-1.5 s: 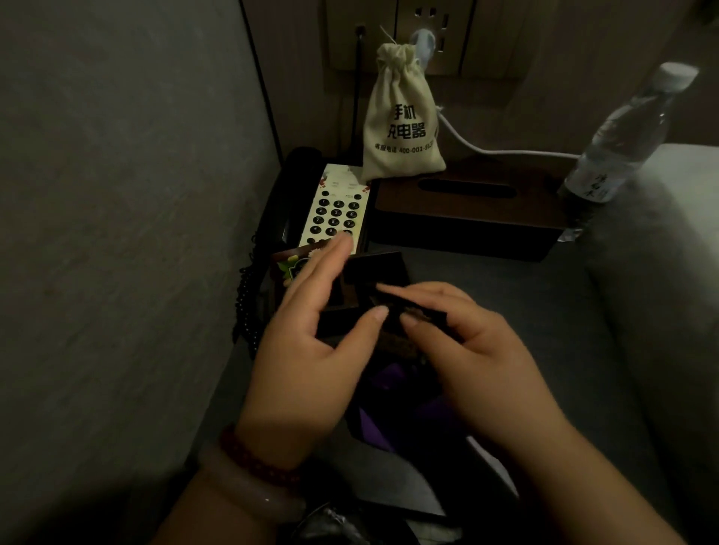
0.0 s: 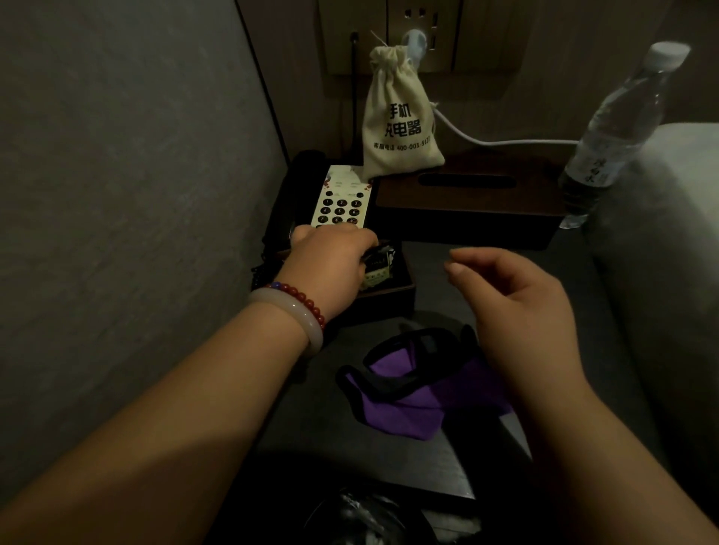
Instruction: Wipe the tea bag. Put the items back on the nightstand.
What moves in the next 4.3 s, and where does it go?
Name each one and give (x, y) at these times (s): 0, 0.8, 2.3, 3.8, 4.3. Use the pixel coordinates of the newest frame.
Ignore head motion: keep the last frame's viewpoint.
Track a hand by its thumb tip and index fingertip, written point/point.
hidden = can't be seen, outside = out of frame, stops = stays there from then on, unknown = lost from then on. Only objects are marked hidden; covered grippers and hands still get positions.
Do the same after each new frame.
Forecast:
purple and dark gray cloth: (421, 384) (421, 384) (425, 307) (424, 394) (507, 303)
dark tea bag tray: (357, 294) (335, 296) hidden (336, 294) (336, 294)
left hand: (364, 254)/(377, 231) (272, 323)/(258, 287) (347, 274)/(341, 265) (418, 434)/(414, 370) (511, 325)/(500, 279)
right hand: (454, 265)/(449, 251) (405, 326)/(389, 275) (516, 273)/(511, 261) (452, 453)/(445, 361) (552, 322)/(547, 273)

